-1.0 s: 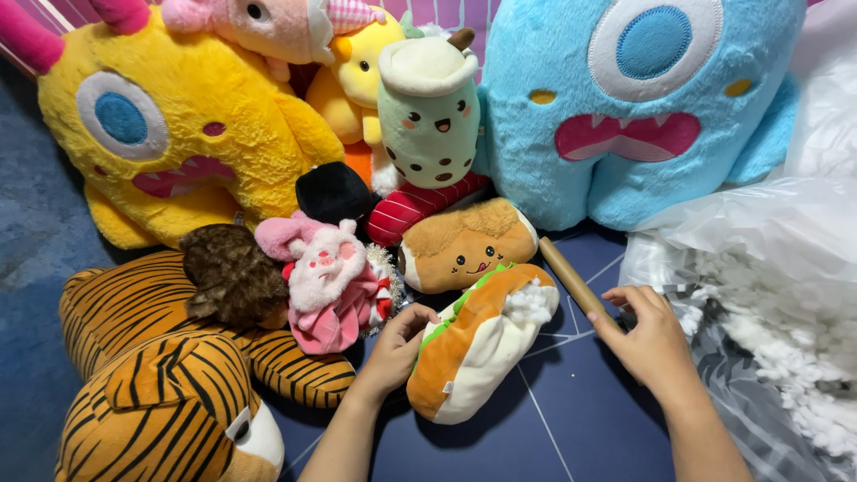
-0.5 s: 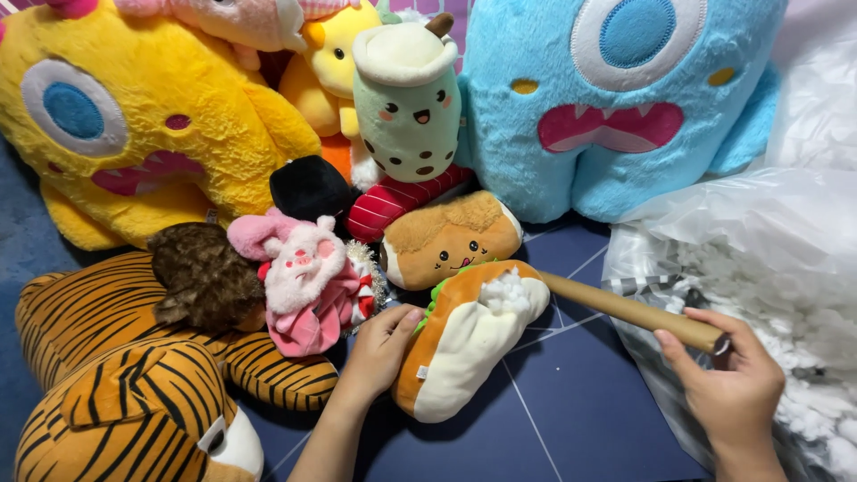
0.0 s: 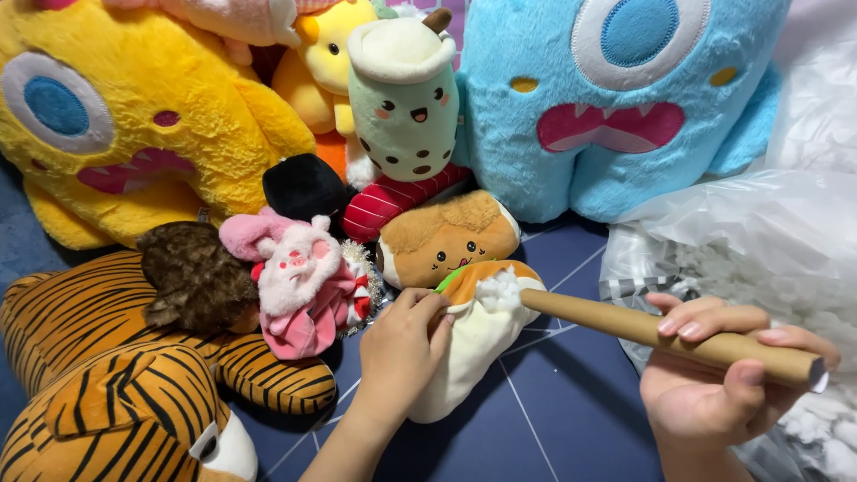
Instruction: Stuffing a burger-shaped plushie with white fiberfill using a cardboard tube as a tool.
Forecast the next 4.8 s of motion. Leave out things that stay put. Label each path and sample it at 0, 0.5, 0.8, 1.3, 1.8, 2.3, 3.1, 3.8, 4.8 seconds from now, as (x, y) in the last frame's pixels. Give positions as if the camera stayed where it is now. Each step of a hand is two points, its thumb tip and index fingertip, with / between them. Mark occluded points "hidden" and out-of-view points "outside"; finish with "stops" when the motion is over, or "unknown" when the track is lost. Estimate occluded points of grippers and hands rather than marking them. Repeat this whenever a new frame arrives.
burger-shaped plushie: (469, 335) (476, 320) (480, 316) (466, 322) (481, 326) (499, 339) (513, 339) (505, 338) (503, 344)
brown cardboard tube: (663, 333) (533, 309) (568, 305) (515, 309) (471, 388) (468, 320) (482, 323) (563, 391) (536, 340)
left hand: (447, 318)/(445, 309) (456, 319)/(466, 312) (450, 322)/(455, 313) (441, 332)/(444, 326) (445, 336)/(458, 301) (451, 340)/(439, 342) (453, 341)/(438, 348) (458, 350)/(463, 330) (457, 348)/(464, 330)
right hand: (752, 362)/(769, 341) (502, 309)/(523, 321) (582, 309)/(590, 328) (486, 307)/(509, 309) (396, 454)/(438, 441) (462, 316)/(459, 306) (454, 309)/(492, 324) (486, 437)/(540, 438) (497, 335)/(526, 342)

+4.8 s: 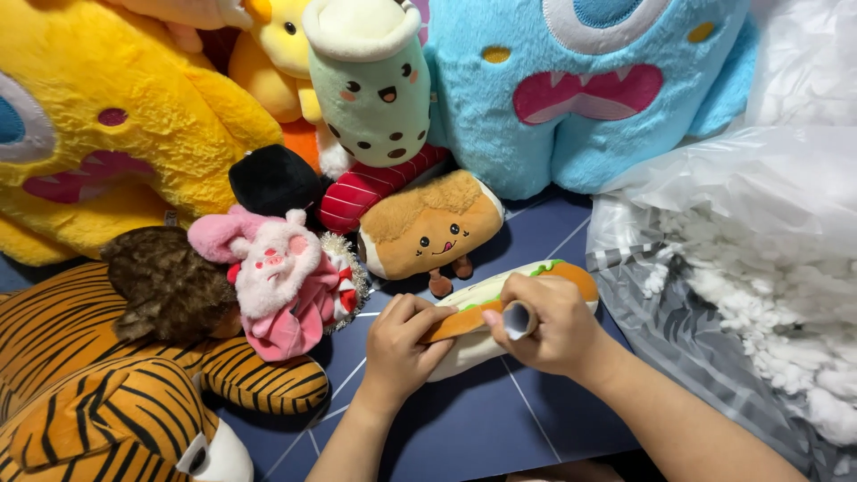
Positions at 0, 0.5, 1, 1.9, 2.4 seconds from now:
burger-shaped plushie: (493, 321) (493, 320) (490, 321) (497, 345) (502, 339)
brown cardboard tube: (525, 316) (602, 289) (601, 287) (553, 330) (589, 325)
left hand: (447, 330)/(453, 311) (461, 359)/(444, 293) (449, 344)/(440, 290) (462, 365)/(449, 317) (464, 365)/(452, 309)
right hand: (485, 315)/(516, 318) (641, 259)/(643, 264) (644, 262)/(645, 251) (519, 345)/(513, 320) (612, 339)/(609, 314)

